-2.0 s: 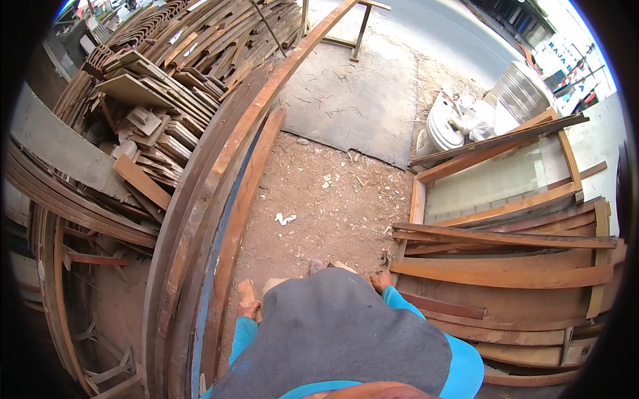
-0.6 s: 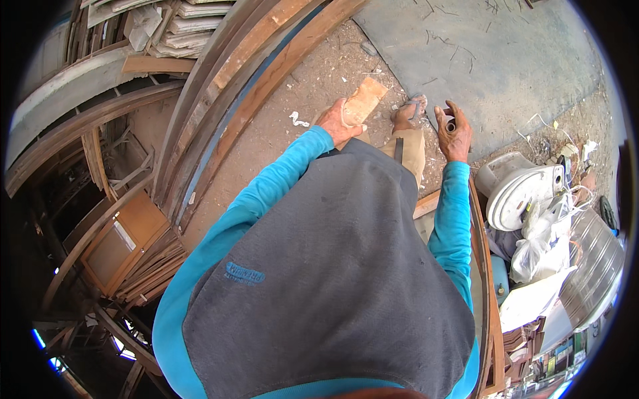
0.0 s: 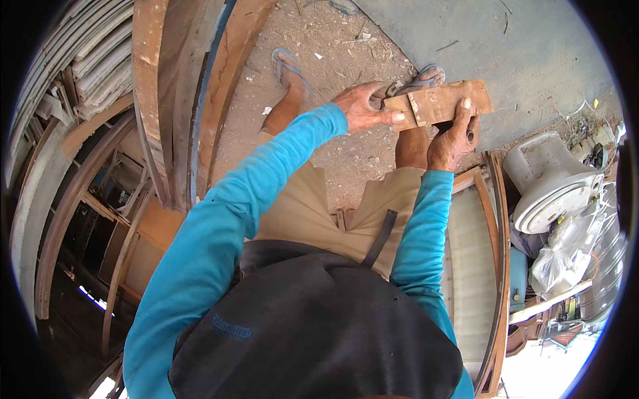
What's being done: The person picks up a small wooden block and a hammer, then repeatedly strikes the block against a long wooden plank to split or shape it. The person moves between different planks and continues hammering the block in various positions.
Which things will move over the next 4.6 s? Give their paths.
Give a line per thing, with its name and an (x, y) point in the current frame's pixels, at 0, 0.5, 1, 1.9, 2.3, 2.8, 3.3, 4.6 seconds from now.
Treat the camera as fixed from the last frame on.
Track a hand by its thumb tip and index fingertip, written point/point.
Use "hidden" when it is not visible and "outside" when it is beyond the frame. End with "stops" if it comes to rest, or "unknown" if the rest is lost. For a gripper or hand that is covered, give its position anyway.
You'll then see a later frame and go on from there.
small wooden block: (437, 105) (422, 72) (410, 63) (407, 58) (411, 56) (409, 53) (414, 54) (439, 62)
claw hammer with black handle: (465, 134) (445, 94) (437, 83) (427, 78) (431, 78) (428, 74) (433, 76) (465, 85)
left hand: (400, 123)/(386, 84) (303, 18)/(295, 6) (304, 15)/(293, 12) (323, 13)/(314, 8) (324, 12)/(315, 7) outside outside outside
right hand: (468, 102)/(468, 96) (441, 65)/(444, 67) (423, 58)/(430, 60) (408, 59)/(420, 57) (409, 61)/(424, 55) (405, 62)/(419, 48) (409, 63)/(424, 52) (447, 59)/(459, 62)

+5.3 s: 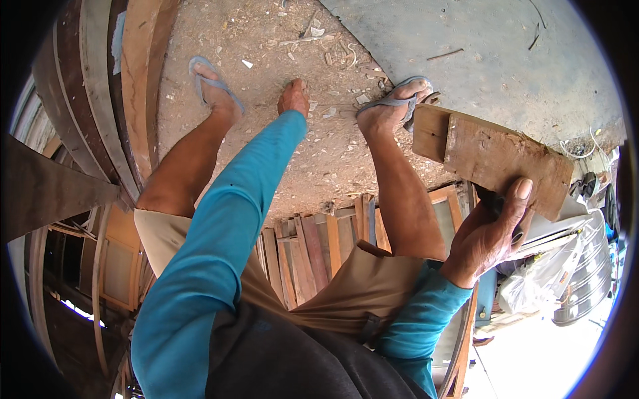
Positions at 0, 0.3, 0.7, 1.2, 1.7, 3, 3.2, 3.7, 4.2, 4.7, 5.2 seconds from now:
small wooden block: (493, 158) (489, 161) (498, 168) (508, 166) (527, 175) (587, 265) hidden hidden hidden hidden hidden
claw hammer with black handle: (488, 199) (485, 203) (489, 206) (494, 216) (506, 209) hidden hidden hidden hidden hidden hidden
left hand: (307, 94)/(300, 86) (307, 95)/(299, 87) (383, 71)/(378, 58) (426, 49)/(422, 41) outside unknown
right hand: (528, 184)/(523, 177) (519, 187)/(518, 179) (524, 194)/(518, 182) (496, 183)/(510, 168) (523, 192)/(519, 177) (589, 281)/(586, 254) unknown

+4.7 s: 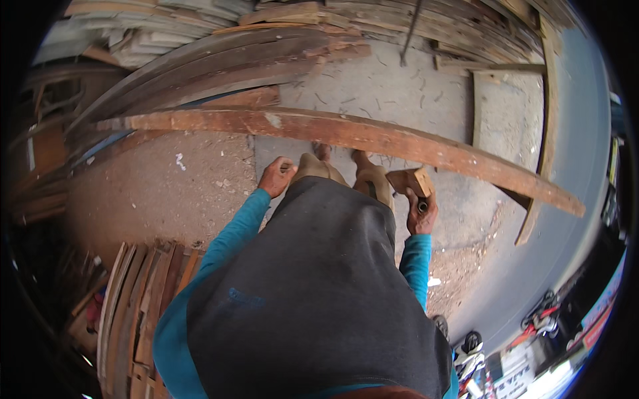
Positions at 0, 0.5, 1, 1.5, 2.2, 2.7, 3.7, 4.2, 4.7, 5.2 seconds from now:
small wooden block: (409, 182) (431, 193) (434, 217) (432, 218) (426, 244) (429, 231) (436, 204) (426, 202) (428, 199) (426, 193)
claw hammer with black handle: (422, 204) (447, 203) (439, 232) (437, 233) (430, 260) (437, 245) (450, 216) (441, 214) (438, 212) (432, 205)
long reddish wooden plank: (339, 130) (319, 132) (421, 148) (425, 147) (397, 136) (364, 130) (383, 146) (398, 153) (411, 160) (415, 163)
left hand: (296, 167)/(291, 161) (373, 147)/(365, 115) (390, 150)/(393, 123) (381, 152)/(391, 116) (378, 152)/(390, 112) (385, 158)/(395, 119) (414, 146)/(388, 136) unknown
right hand: (410, 192)/(419, 183) (433, 195)/(437, 184) (432, 226)/(438, 220) (430, 224)/(434, 222) (424, 250)/(429, 247) (426, 236)/(428, 231) (439, 206)/(441, 200) (431, 204)/(433, 200) (428, 205)/(433, 201) (425, 199)/(431, 192)

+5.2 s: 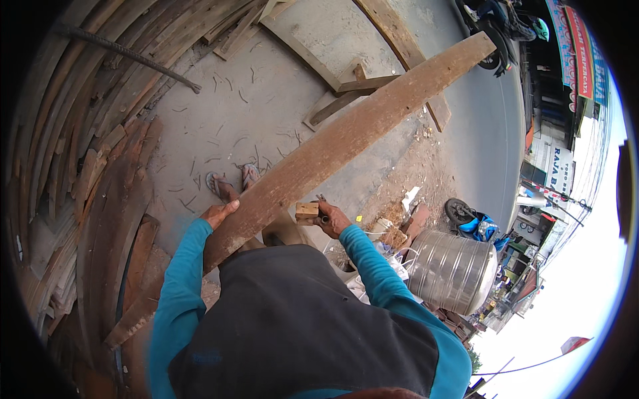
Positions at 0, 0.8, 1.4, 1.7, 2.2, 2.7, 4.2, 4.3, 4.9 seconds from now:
small wooden block: (307, 212) (318, 231) (362, 249) (381, 209) (406, 178) (442, 151) (488, 71) (487, 65) (476, 67)
claw hammer with black handle: (323, 215) (333, 232) (376, 254) (437, 264) (466, 251) (518, 206) (540, 73) (539, 59) (524, 33)
long reddish wooden plank: (275, 193) (283, 196) (264, 31) (264, 31) (264, 31) (264, 31) (494, 87) (494, 84) (483, 77)
left hand: (237, 203)/(232, 208) (249, 215)/(231, 204) (365, 245)/(358, 226) (397, 204)/(384, 189) (419, 178)/(404, 161) (449, 155)/(438, 146) (489, 85)/(489, 74) (489, 76)/(487, 68) (482, 72)/(474, 73)
right hand: (311, 219)/(311, 204) (320, 237)/(325, 226) (371, 260)/(374, 239) (442, 262)/(436, 251) (478, 242)/(470, 240) (523, 201)/(518, 200) (555, 75)/(549, 73) (547, 55)/(542, 54) (527, 15)/(520, 17)

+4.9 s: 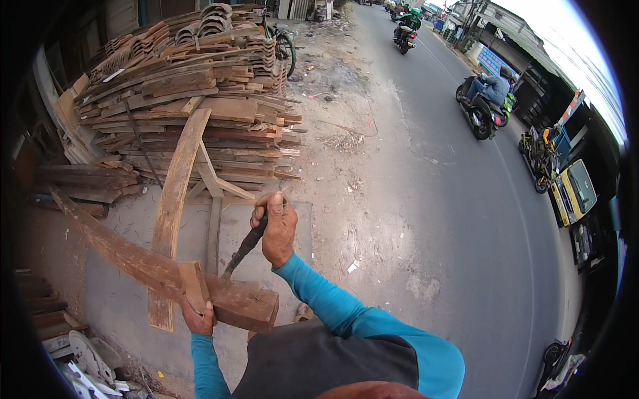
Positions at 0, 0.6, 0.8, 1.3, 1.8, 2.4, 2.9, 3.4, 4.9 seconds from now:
small wooden block: (194, 286) (194, 284) (187, 284) (194, 296) (191, 296) (187, 297) (195, 297) (181, 290) (213, 292)
claw hammer with black handle: (250, 240) (243, 262) (257, 258) (221, 272) (216, 266) (232, 279) (208, 265) (175, 252) (262, 269)
long reddish wooden plank: (155, 271) (220, 304) (223, 304) (232, 303) (228, 303) (227, 307) (235, 303) (226, 305) (239, 308)
left hand: (210, 307)/(187, 290) (210, 301)/(185, 285) (205, 299)/(182, 288) (201, 298)/(183, 291) (202, 304)/(183, 296) (199, 304)/(178, 300) (198, 297)/(181, 289) (200, 300)/(176, 296) (225, 310)/(198, 296)
right hand: (281, 194)/(264, 204) (278, 206)/(272, 227) (295, 195)/(290, 218) (162, 206)/(181, 217) (167, 197)/(187, 211) (220, 219)/(241, 231) (147, 201)/(163, 209) (124, 195)/(139, 204) (319, 224)/(313, 239)

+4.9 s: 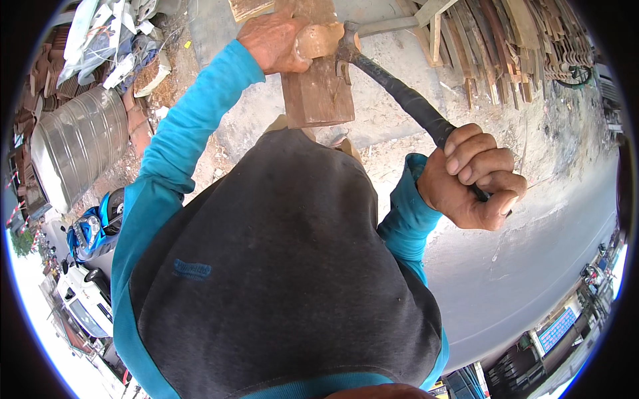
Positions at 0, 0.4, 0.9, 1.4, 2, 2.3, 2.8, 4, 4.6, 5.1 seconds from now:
small wooden block: (321, 40) (324, 42) (323, 46) (323, 59) (324, 52) (329, 52) (340, 46) (178, 124) (173, 100) (168, 117)
claw hammer with black handle: (411, 102) (403, 107) (425, 46) (395, 31) (406, 60) outside outside outside outside outside
long reddish wooden plank: (315, 80) (314, 79) (318, 76) (312, 84) (311, 86) (314, 77) (314, 72) outside stops
rusty nail: hidden hidden hidden (337, 92) (348, 92) (353, 91) (353, 62) (196, 119) (185, 130) (180, 136)
left hand: (303, 62)/(306, 24) (302, 60)/(308, 31) (303, 62)/(316, 28) (302, 83)/(313, 44) (305, 71)/(317, 44) (309, 69)/(309, 38) (323, 68)/(320, 32) (158, 118)/(178, 111) (160, 102)/(171, 103) (160, 121)/(168, 126)
right hand: (514, 201)/(484, 188) (516, 193)/(484, 180) (556, 23)/(537, 49) outside (560, 53)/(540, 95) unknown

